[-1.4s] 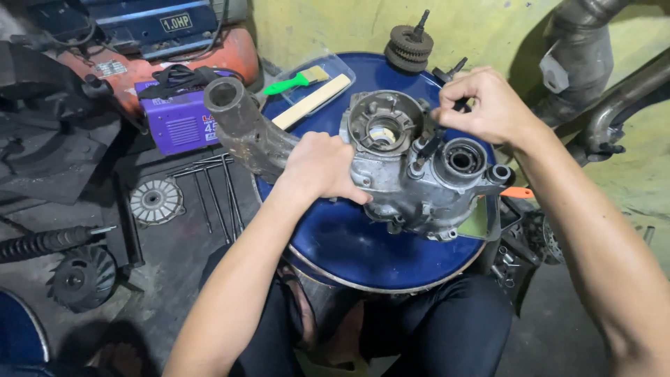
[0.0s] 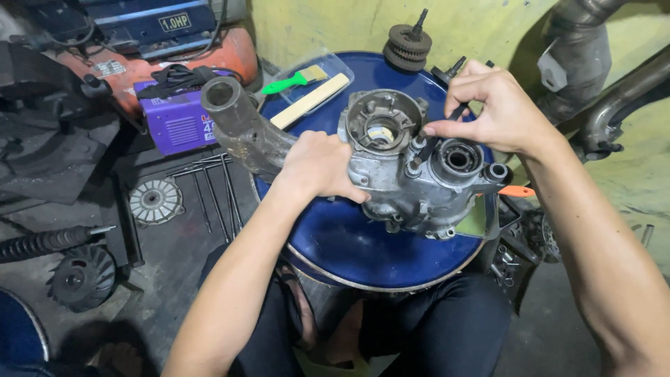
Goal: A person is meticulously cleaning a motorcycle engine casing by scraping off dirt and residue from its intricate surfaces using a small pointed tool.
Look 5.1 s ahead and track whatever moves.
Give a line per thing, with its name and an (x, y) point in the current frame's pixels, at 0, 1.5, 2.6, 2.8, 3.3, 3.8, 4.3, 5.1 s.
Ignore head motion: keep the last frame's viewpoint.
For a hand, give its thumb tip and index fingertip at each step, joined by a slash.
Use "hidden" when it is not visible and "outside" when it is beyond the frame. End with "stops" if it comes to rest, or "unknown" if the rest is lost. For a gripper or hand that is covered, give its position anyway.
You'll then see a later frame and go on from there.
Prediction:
small black wire brush: (450, 118) (462, 114) (456, 117) (461, 114) (472, 105) (464, 109) stops
right hand: (427, 135)/(453, 128) (436, 121)/(457, 125) (431, 131)/(452, 133) (433, 125)/(455, 129) (447, 114)/(467, 115) (439, 119)/(458, 124) (433, 127)/(453, 130) (437, 125)/(457, 124)

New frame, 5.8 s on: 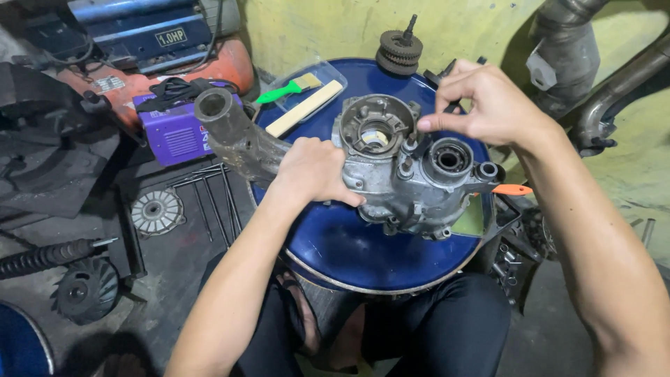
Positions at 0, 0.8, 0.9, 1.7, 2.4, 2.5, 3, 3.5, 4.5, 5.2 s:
small black wire brush: (445, 112) (448, 121) (450, 122) (466, 110) (465, 112) (459, 115) (473, 100) (461, 115) (473, 102) (455, 118)
right hand: (421, 129)/(443, 129) (425, 128)/(430, 128) (427, 129)/(434, 128) (442, 123)/(447, 114) (443, 115)/(450, 121) (437, 121)/(440, 123) (447, 112)/(455, 107) (434, 124)/(440, 124) (448, 113)/(454, 111) (432, 127)/(437, 128)

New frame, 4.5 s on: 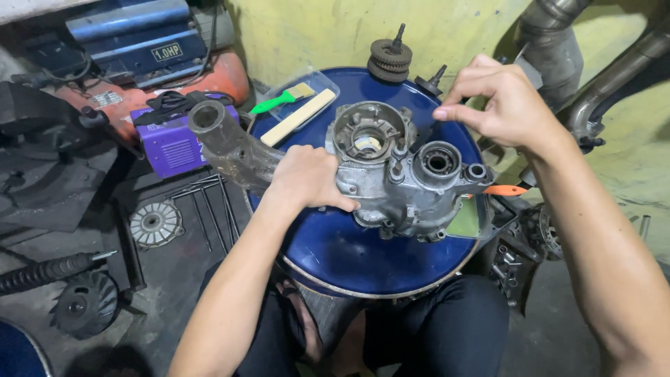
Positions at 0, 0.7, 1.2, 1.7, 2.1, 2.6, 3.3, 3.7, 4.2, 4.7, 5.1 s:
small black wire brush: (457, 107) (441, 123) (466, 102) (441, 122) (453, 111) (465, 103) (449, 114) (459, 110) (456, 116) (447, 122) (435, 129)
right hand: (434, 118)/(440, 116) (420, 132)/(424, 133) (443, 112)/(450, 112) (421, 134)/(427, 134) (430, 123)/(434, 122) (442, 113)/(448, 116) (426, 126)/(434, 125) (434, 118)/(444, 119) (432, 120)/(440, 118) (422, 125)/(430, 126) (407, 134)/(419, 133)

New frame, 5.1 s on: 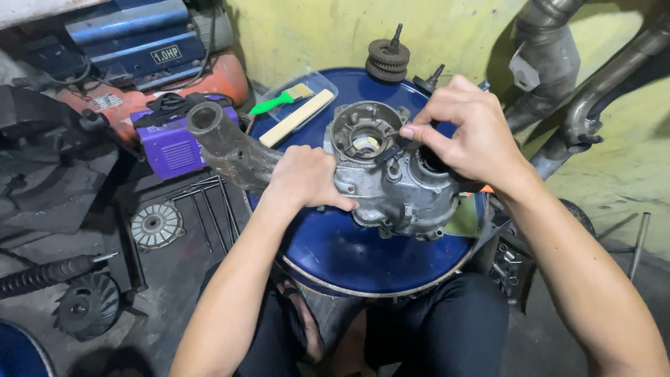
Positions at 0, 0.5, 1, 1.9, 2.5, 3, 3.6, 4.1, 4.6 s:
small black wire brush: (430, 127) (461, 116) (449, 126) (452, 136) (455, 105) (406, 124) (446, 102) (442, 108) (424, 112)
right hand: (403, 133)/(415, 131) (438, 119)/(449, 118) (424, 127)/(435, 127) (425, 128)/(442, 135) (439, 94)/(450, 111) (382, 120)/(397, 132) (424, 95)/(433, 100) (419, 98)/(431, 112) (401, 104)/(416, 121)

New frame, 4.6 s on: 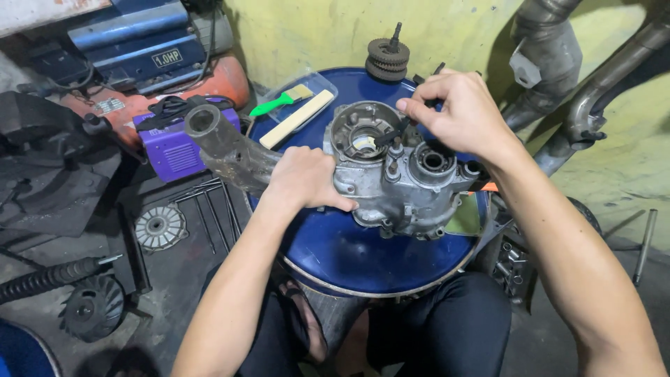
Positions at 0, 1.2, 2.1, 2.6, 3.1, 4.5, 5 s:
small black wire brush: (422, 111) (435, 110) (423, 119) (457, 112) (431, 169) (438, 188) (405, 161)
right hand: (399, 103)/(414, 120) (412, 104)/(426, 117) (401, 112)/(413, 127) (432, 110)/(450, 128) (432, 174)/(432, 160) (445, 195)/(430, 184) (413, 171)/(403, 149)

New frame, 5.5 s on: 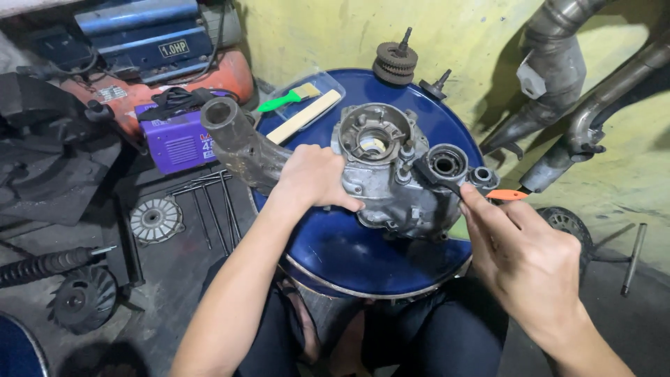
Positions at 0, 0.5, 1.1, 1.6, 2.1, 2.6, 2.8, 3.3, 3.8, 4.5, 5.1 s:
small black wire brush: (468, 196) (429, 174) (450, 215) (451, 202) (440, 199) (453, 219) (447, 219) (447, 205) (433, 150) (426, 161) (458, 171)
right hand: (466, 210)/(468, 185) (435, 184)/(426, 173) (458, 225)/(450, 211) (465, 219)/(451, 194) (450, 219)/(440, 189) (460, 237)/(454, 213) (455, 233)/(447, 215) (457, 225)/(444, 197) (437, 157)/(423, 148) (430, 167)/(418, 159) (471, 189)/(455, 164)

